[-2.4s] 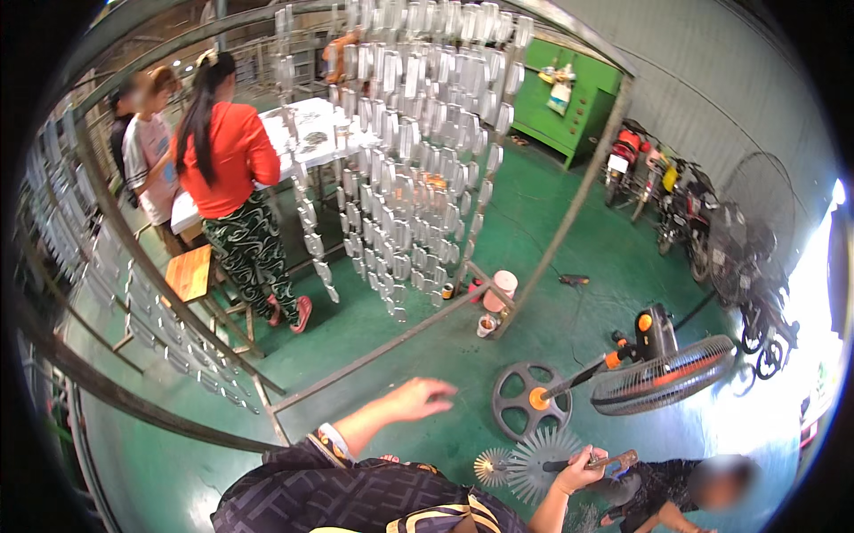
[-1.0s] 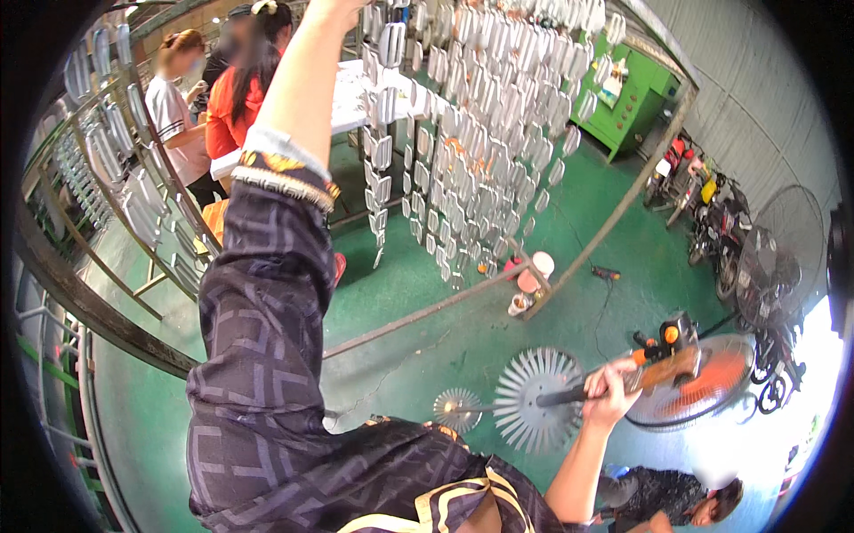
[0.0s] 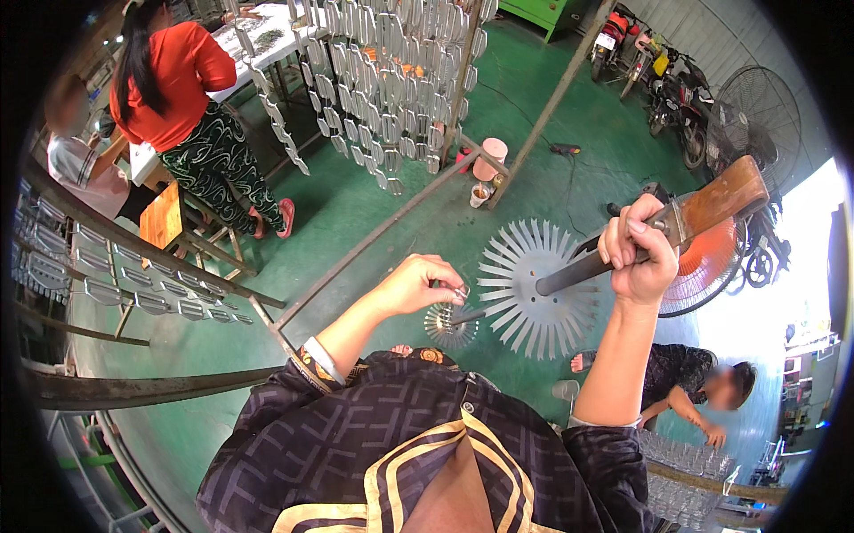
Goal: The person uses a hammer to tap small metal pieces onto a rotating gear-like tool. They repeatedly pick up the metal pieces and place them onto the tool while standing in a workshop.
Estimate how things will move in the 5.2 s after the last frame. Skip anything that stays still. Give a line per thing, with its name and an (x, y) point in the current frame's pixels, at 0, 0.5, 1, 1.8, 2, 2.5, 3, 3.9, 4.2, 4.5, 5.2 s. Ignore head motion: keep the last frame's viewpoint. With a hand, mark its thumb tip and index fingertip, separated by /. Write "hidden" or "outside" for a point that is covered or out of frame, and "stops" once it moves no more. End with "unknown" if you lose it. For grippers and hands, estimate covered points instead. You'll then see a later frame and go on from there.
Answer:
metal pole rack with spoked discs and copper hook: (544, 286) (546, 283) (542, 280) (553, 295) (547, 291) (543, 284) (541, 280) (532, 246) (521, 242) (520, 238) (497, 206)
string of silver metal buckles: hidden hidden hidden (384, 44) (377, 126) (426, 287) (459, 306) hidden hidden hidden hidden
left hand: (459, 302)/(461, 290) (468, 310)/(472, 296) outside outside (399, 23)/(389, 26) (445, 279)/(445, 269) (466, 308)/(467, 298) (576, 209)/(603, 165) (554, 195)/(569, 168) (547, 184)/(562, 155) (552, 153)/(572, 122)
right hand: (638, 221)/(639, 233) (643, 215)/(643, 225) (626, 211)/(631, 218) (640, 235)/(642, 244) (636, 231)/(637, 239) (636, 237)/(634, 248) (625, 241)/(622, 246) (500, 223)/(505, 215) (477, 220)/(482, 216) (476, 216)/(477, 203) (554, 164)/(577, 134)

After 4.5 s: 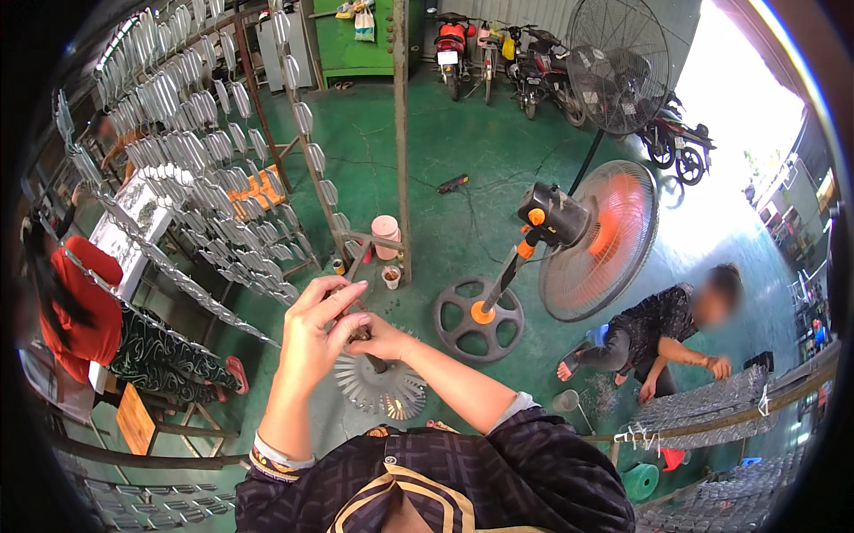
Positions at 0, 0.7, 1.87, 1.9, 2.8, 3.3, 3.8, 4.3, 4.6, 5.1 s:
metal pole rack with spoked discs and copper hook: (380, 364) (326, 369) (348, 374) (346, 376) (334, 361) (335, 359) (363, 362) (358, 371) (358, 369) (351, 366)
string of silver metal buckles: hidden hidden (151, 293) (157, 314) (361, 404) (368, 403) hidden hidden hidden hidden
string of silver metal buckles: hidden hidden hidden hidden hidden hidden hidden hidden (124, 244) (154, 301)
left hand: (364, 320)/(361, 287) (339, 304)/(339, 263) (90, 175)/(90, 175) (95, 199)/(94, 197) (355, 406)/(354, 398) (369, 406)/(369, 400) (179, 237)/(174, 232) unknown
right hand: (345, 352)/(342, 338) (348, 311)/(380, 238) (366, 285)/(373, 274) (364, 286)/(370, 276) (372, 278)/(376, 267) (376, 279)/(382, 268) (407, 288)/(414, 278) (392, 292)/(399, 281) (392, 288)/(398, 278) (388, 284)/(392, 274)

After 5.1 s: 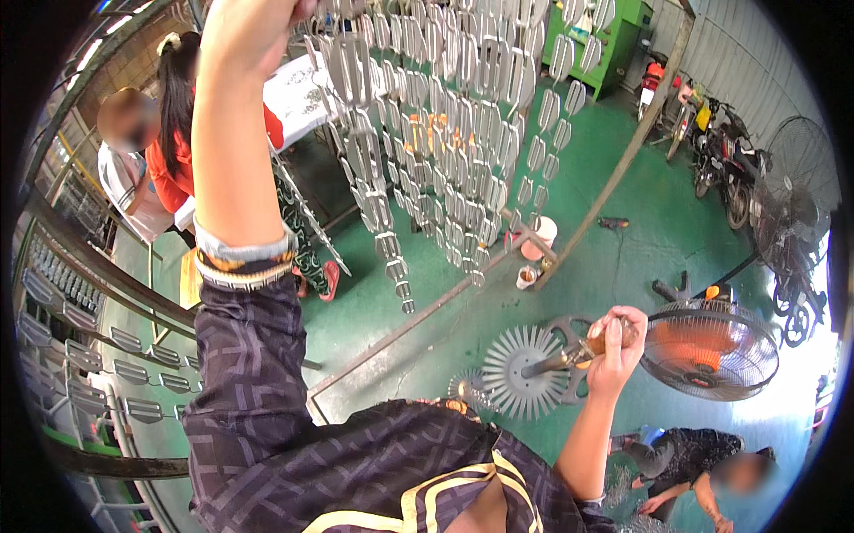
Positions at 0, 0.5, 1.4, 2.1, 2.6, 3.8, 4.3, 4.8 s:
string of silver metal buckles: (374, 193) (454, 335) (475, 389) (477, 394) hidden hidden hidden hidden
string of silver metal buckles: hidden hidden hidden hidden hidden (419, 252) (472, 381) (475, 393)
left hand: outside (457, 333)/(463, 327) (472, 394)/(476, 392) (472, 394)/(475, 387) (348, 40)/(341, 28) (419, 201)/(416, 192) (463, 376)/(466, 367) (473, 395)/(476, 387)

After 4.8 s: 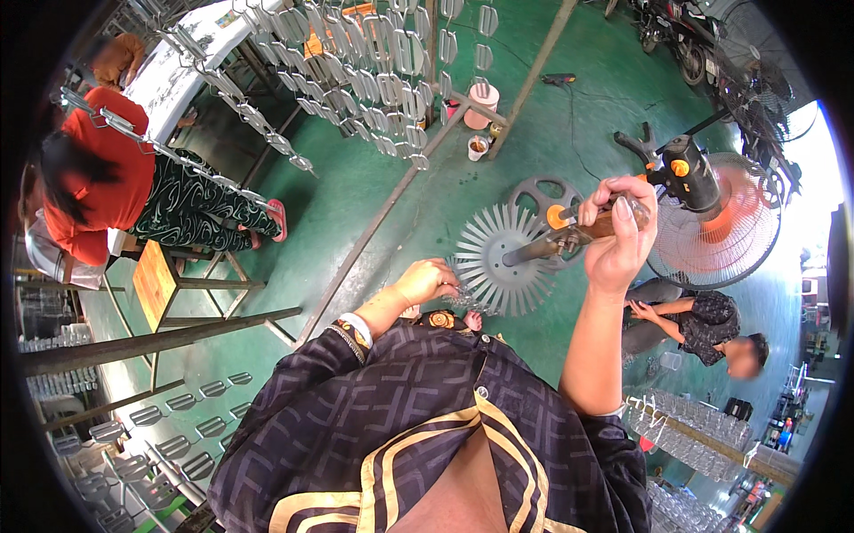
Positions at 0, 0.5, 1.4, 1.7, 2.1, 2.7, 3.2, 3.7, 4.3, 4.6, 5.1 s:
metal pole rack with spoked discs and copper hook: (510, 259) (513, 260) (507, 278) (513, 278) (513, 277) (507, 265) (502, 262) (502, 264) (499, 269) (507, 275) (511, 275)
string of silver metal buckles: (167, 151) (167, 151) (167, 151) (154, 117) (157, 115) (367, 229) (454, 291) (463, 296) hidden hidden hidden
string of silver metal buckles: hidden hidden hidden hidden (186, 166) (186, 166) (186, 166) (186, 166) (186, 166) (186, 166) (140, 116)

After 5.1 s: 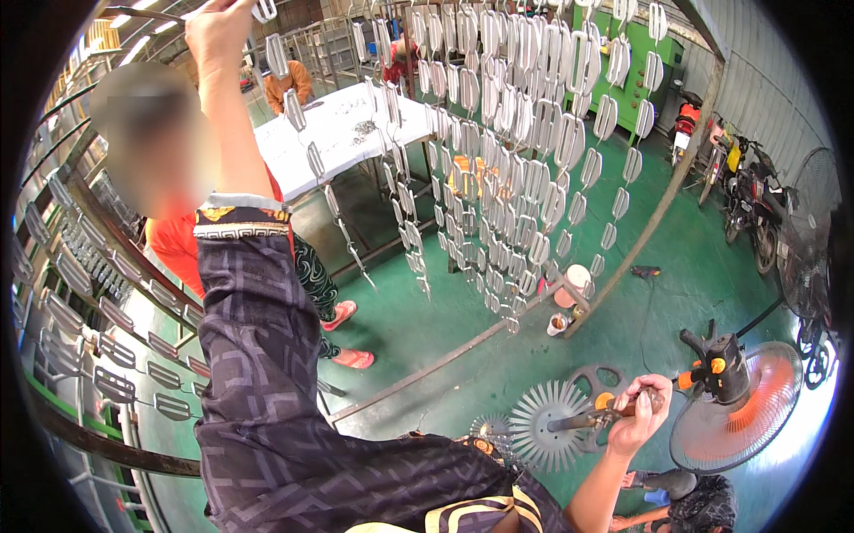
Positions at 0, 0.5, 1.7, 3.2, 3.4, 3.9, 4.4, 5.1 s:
metal pole rack with spoked discs and copper hook: (555, 425) (555, 417) (564, 412) (606, 450) stops
string of silver metal buckles: (316, 163) (337, 239) (487, 440) (446, 415) (446, 414) stops
left hand: outside (302, 123)/(305, 109) (490, 432)/(495, 430) (486, 431)/(487, 425) (486, 430)/(485, 423) stops
right hand: (643, 394)/(647, 381) (642, 390)/(646, 372) (642, 393)/(643, 383) (616, 387)/(624, 386) stops

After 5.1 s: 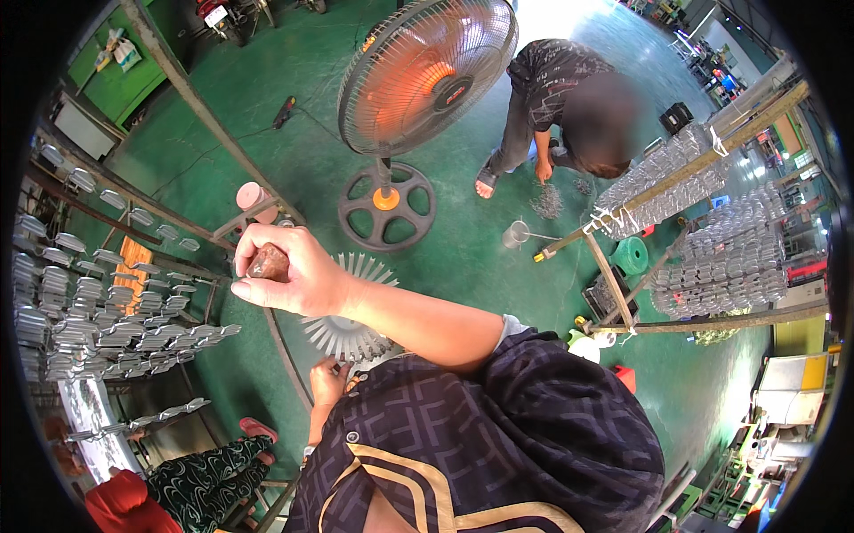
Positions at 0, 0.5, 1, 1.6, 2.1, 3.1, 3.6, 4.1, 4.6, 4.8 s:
metal pole rack with spoked discs and copper hook: (344, 306) (341, 304) (337, 310) (349, 313) (346, 313) (341, 322) (324, 318) (308, 347) (313, 353) (311, 357)
left hand: (348, 366)/(340, 364) (346, 367)/(342, 360) (314, 362)/(310, 354) (287, 355)/(283, 348) (293, 358)/(289, 351) (291, 361)/(286, 355) (285, 361)/(281, 355) (156, 365)/(144, 360) unknown
right hand: (241, 295)/(251, 277) (246, 291)/(252, 273) (248, 291)/(254, 274) (253, 301)/(259, 283) (253, 301)/(259, 283) (251, 302)/(256, 285) (255, 291)/(255, 279) (281, 256)/(280, 246) (280, 255)/(282, 245) (277, 263)/(279, 251)

